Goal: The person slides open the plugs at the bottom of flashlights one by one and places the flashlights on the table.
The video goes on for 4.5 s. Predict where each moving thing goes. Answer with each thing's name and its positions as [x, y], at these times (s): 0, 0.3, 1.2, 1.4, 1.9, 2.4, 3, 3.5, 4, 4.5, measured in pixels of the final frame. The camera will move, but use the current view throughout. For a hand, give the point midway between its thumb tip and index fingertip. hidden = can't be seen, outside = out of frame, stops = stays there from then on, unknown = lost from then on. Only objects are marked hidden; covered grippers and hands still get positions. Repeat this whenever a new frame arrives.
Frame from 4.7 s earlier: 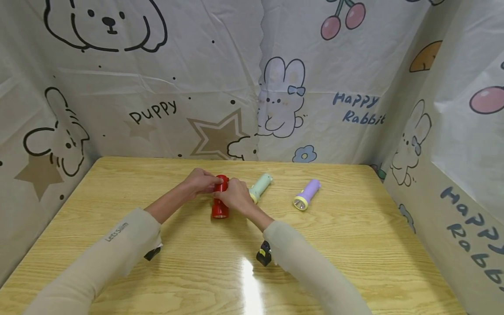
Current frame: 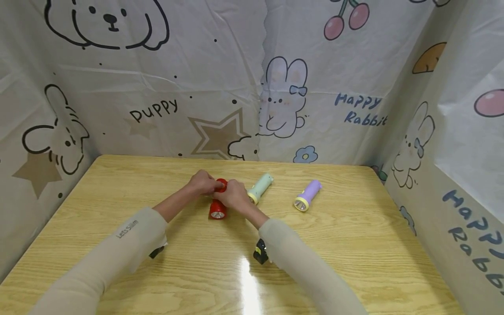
right hand: [214, 194] [214, 194] [221, 183] [228, 182] [238, 180] [247, 178] [254, 178] [254, 182] stops

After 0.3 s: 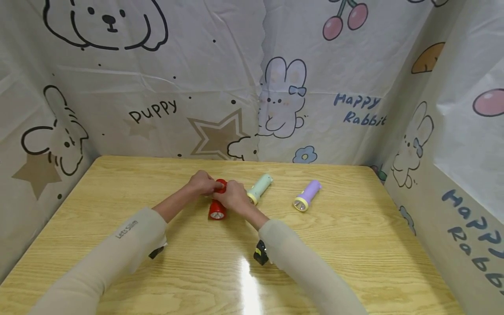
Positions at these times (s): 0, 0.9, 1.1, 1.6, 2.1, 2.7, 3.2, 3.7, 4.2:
right hand: [214, 194] [221, 183] [227, 182] [237, 180] [246, 178] [253, 178] [253, 183] stops

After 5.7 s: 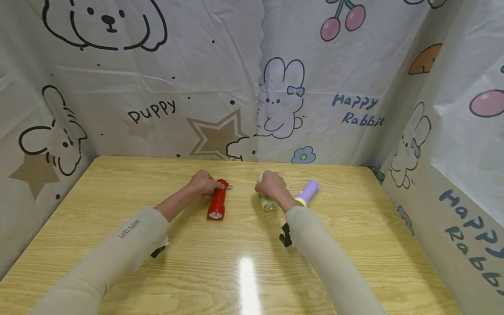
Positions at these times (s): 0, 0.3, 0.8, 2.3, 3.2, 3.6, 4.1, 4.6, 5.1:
mint green flashlight: [265, 192] [266, 193] [266, 187] [265, 176] [265, 173] [262, 171] [259, 170] stops
left hand: [215, 185] [215, 185] [215, 185] [214, 185] [221, 169] [227, 164] [235, 163] [239, 163] [239, 161]
right hand: [257, 186] [256, 185] [256, 179] [257, 172] [259, 169] [257, 168] stops

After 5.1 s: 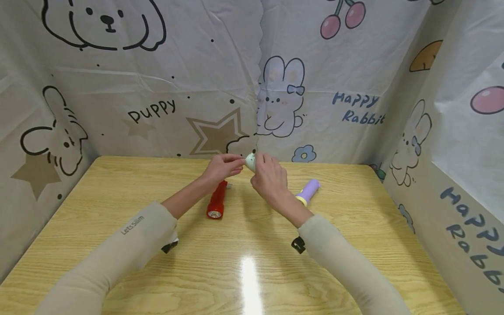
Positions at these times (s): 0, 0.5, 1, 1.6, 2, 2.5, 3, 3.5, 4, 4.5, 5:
left hand: [240, 160] [240, 159] [242, 157] [244, 155] [245, 155] [245, 153] stops

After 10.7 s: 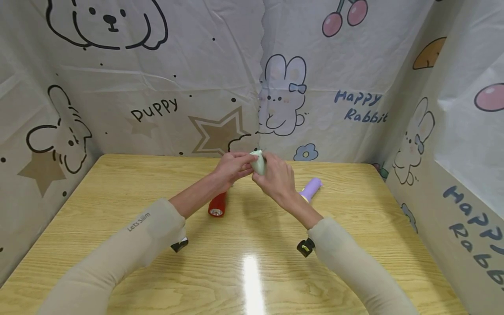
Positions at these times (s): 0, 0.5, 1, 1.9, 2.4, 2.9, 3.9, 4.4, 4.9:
mint green flashlight: [260, 171] [260, 172] [259, 174] [258, 180] [259, 184] [259, 186] [259, 188] stops
left hand: [251, 157] [252, 159] [251, 161] [251, 166] [251, 168] [251, 171] stops
right hand: [253, 165] [254, 166] [253, 168] [252, 174] [251, 176] [251, 179] [250, 180] stops

